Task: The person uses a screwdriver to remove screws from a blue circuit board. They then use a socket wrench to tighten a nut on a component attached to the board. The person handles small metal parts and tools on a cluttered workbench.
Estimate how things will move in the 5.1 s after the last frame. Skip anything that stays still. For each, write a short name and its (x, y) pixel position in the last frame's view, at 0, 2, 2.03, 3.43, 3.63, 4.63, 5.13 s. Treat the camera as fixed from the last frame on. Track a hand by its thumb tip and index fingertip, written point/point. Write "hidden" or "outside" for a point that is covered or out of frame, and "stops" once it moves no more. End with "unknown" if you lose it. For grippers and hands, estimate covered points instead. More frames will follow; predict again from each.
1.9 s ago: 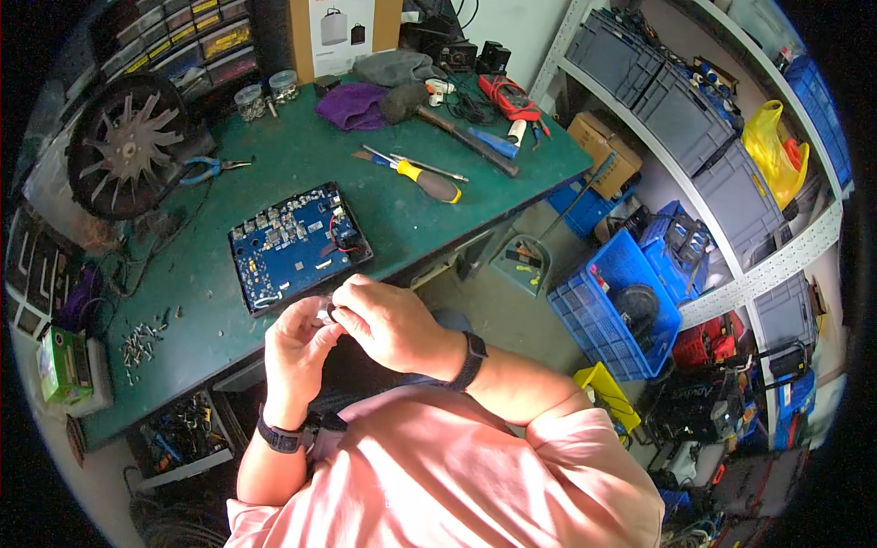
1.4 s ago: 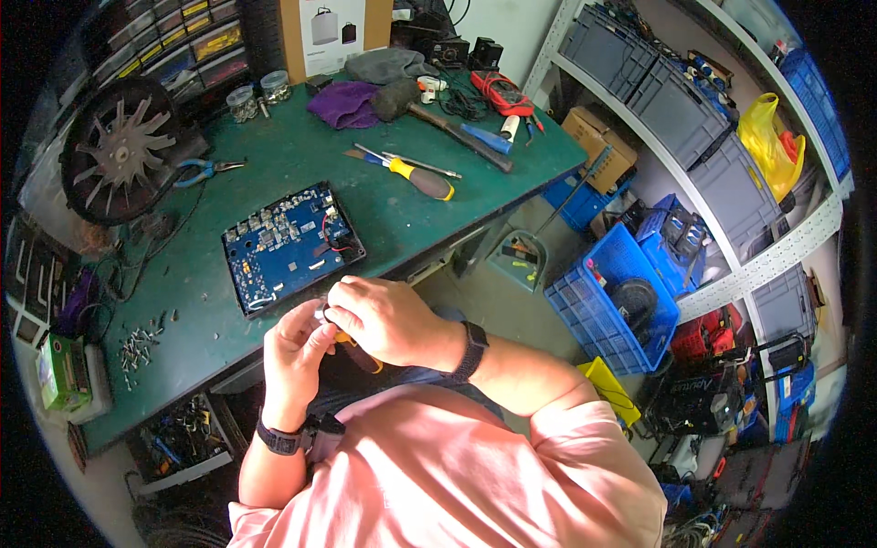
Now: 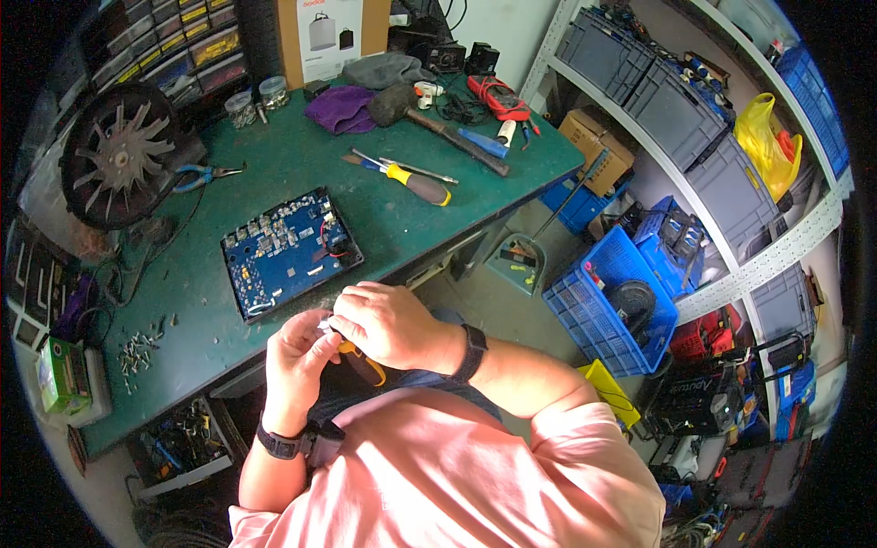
yellow and black ratchet wrench: (352, 352) (354, 350) (352, 350) (328, 346) (325, 345) (297, 354) (295, 353)
left hand: (338, 335)/(330, 313) (346, 334)/(341, 316) (347, 334)/(342, 316) (338, 332)/(323, 334) (333, 331)/(320, 333) (303, 326)/(293, 328) (274, 324)/(297, 300)
right hand: (336, 324)/(345, 317) (347, 322)/(356, 319) (347, 322)/(356, 319) (336, 319)/(358, 318) (332, 318)/(352, 320) (356, 317)/(356, 309) (356, 314)/(359, 307)

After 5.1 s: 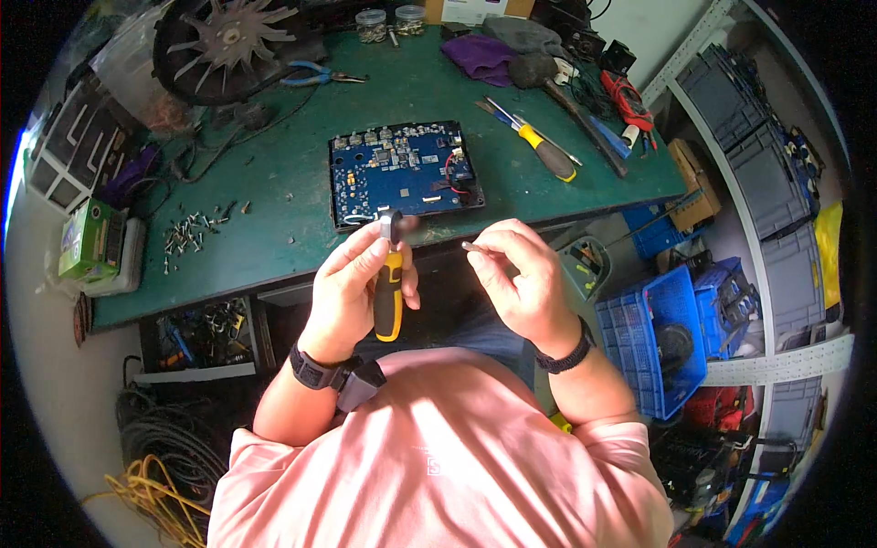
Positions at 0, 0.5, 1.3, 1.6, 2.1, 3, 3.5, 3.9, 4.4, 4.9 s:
yellow and black ratchet wrench: (391, 277) (382, 294) (386, 299) (393, 302) (408, 309) (399, 307) (400, 309) (400, 310) (398, 312) (403, 303)
small metal screwdriver bit: (470, 247) (459, 255) (457, 262) (458, 261) (448, 275) (514, 250) (543, 244) (542, 243) hidden hidden
left hand: (381, 239)/(408, 222) (382, 236)/(412, 241) (402, 258)/(411, 245) (413, 275)/(421, 250) (437, 271)/(434, 272) (421, 266)/(420, 272) (423, 269)/(420, 274) (420, 270)/(419, 273) (420, 272)/(423, 269) (416, 274)/(431, 251)
right hand: (472, 255)/(478, 250) (465, 262)/(472, 258) (464, 268)/(467, 260) (464, 269)/(466, 259) (455, 281)/(455, 267) (518, 260)/(522, 251) (547, 251)/(544, 244) (547, 252)/(542, 244) (540, 255)/(538, 240) (536, 257)/(533, 244)

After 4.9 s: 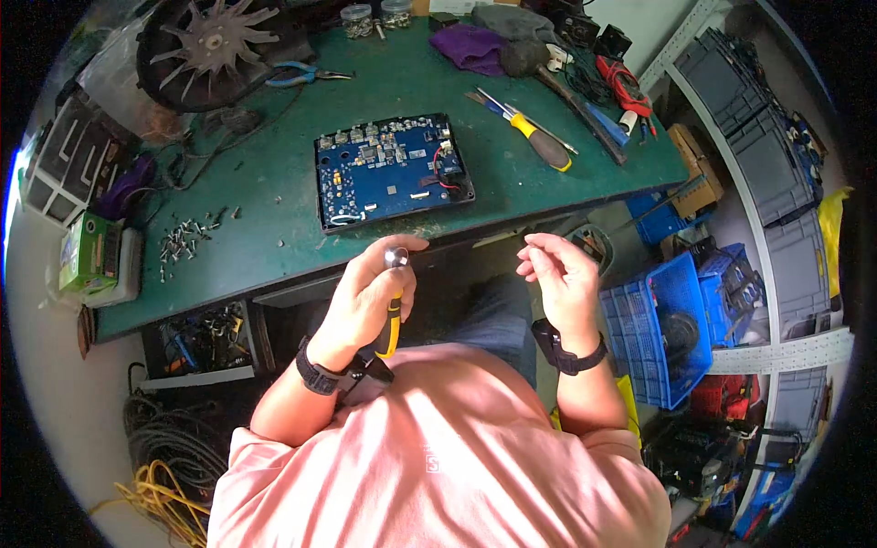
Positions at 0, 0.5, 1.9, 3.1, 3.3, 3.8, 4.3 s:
yellow and black ratchet wrench: (393, 303) (390, 296) (381, 310) (342, 282) (356, 293) (369, 308) (378, 310)
small metal screwdriver bit: hidden hidden (454, 281) hidden hidden (378, 265) (379, 269)
left hand: (406, 273)/(421, 249) (393, 276)/(414, 232) (371, 247)/(409, 224) (286, 224)/(368, 240) (308, 229)/(383, 266) (326, 240)/(376, 300) (333, 243)/(383, 304)
right hand: (532, 251)/(528, 237) (521, 257)/(515, 246) (445, 284)/(449, 277) (407, 305)/(408, 299) (407, 268)/(414, 252) (396, 263)/(394, 259) (394, 271)/(397, 264)

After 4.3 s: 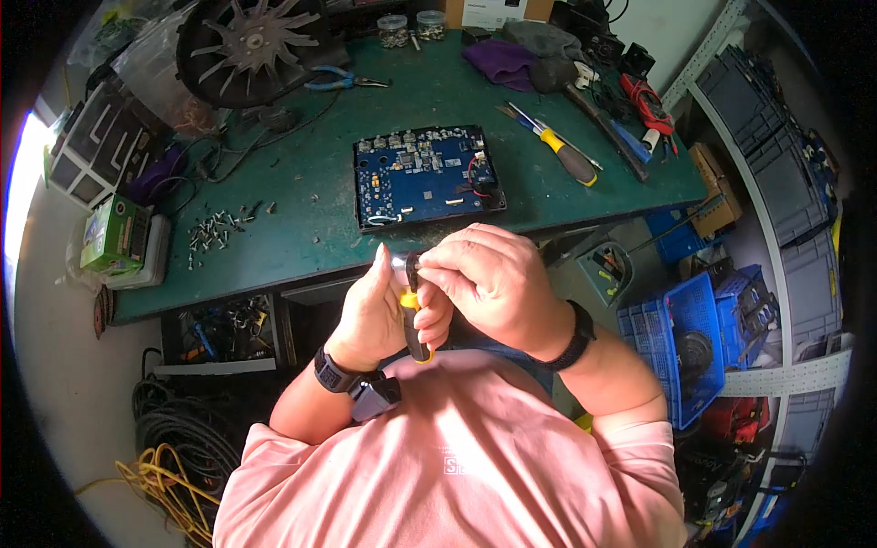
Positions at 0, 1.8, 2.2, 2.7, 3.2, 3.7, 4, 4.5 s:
yellow and black ratchet wrench: (411, 307) (404, 317) (408, 315) (415, 286) (451, 251) (524, 239) (517, 228) (518, 220)
left hand: (371, 241)/(417, 301) (360, 249)/(409, 309) (364, 256)/(418, 315) (384, 238)/(421, 260) (435, 213)/(462, 218) (401, 231)/(388, 195) (361, 207)/(345, 192) (375, 205)/(357, 186)
right hand: (431, 269)/(435, 262) (429, 270)/(427, 267) (439, 287)/(432, 274) (444, 269)/(454, 232) (457, 261)/(451, 205) (518, 247)/(519, 196) (513, 234)/(510, 193) (515, 223)/(510, 184)

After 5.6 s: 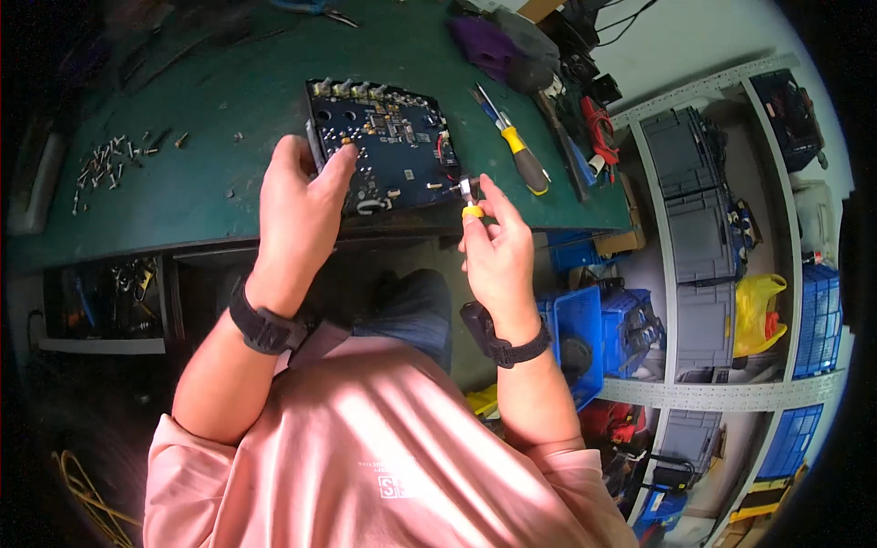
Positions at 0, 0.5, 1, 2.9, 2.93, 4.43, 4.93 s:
yellow and black ratchet wrench: (473, 218) (472, 247) (468, 241) (472, 233) (473, 232) (473, 234) (477, 260)
blue circuit board in black casing: (385, 148) (396, 188) (384, 173) (378, 154) (378, 153) (366, 168) (382, 175)
left hand: (347, 148)/(319, 166) (386, 245)/(359, 234) (358, 219)/(338, 213) (344, 158)/(323, 172) (343, 160)/(323, 173) (324, 169)/(317, 182) (340, 184)/(317, 200)
right hand: (467, 218)/(478, 186) (468, 244)/(485, 213) (459, 246)/(480, 210) (461, 238)/(483, 187) (461, 237)/(483, 187) (459, 236)/(471, 206) (482, 216)/(455, 257)

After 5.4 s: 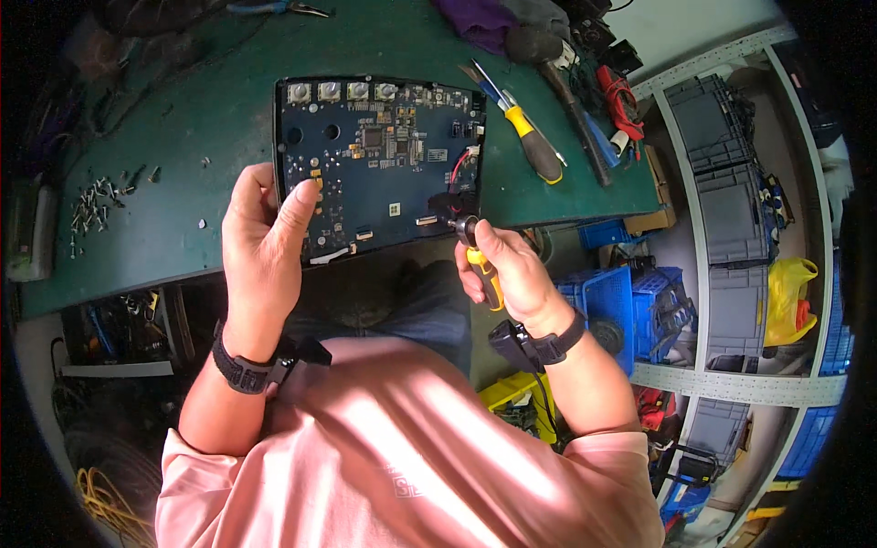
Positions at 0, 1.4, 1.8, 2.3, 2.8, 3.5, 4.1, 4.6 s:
yellow and black ratchet wrench: (480, 263) (480, 227) (495, 230) (492, 266) (421, 302) (400, 327) (369, 294) (375, 283)
blue circuit board in black casing: (378, 164) (366, 148) (364, 146) (370, 149) stops
left hand: (311, 182)/(297, 191) (297, 143)/(294, 157) (302, 141)/(289, 159) (288, 131)/(271, 141) (393, 236)/(383, 247) (376, 269)/(386, 281) (342, 274)/(346, 284) (347, 263)/(344, 292)
right hand: (484, 222)/(458, 265) (444, 238)/(466, 242) (477, 202)/(461, 223) (505, 217)/(450, 250) (415, 265)/(379, 296) (401, 291)/(380, 312) (367, 302)/(377, 236) (373, 288)/(380, 238)

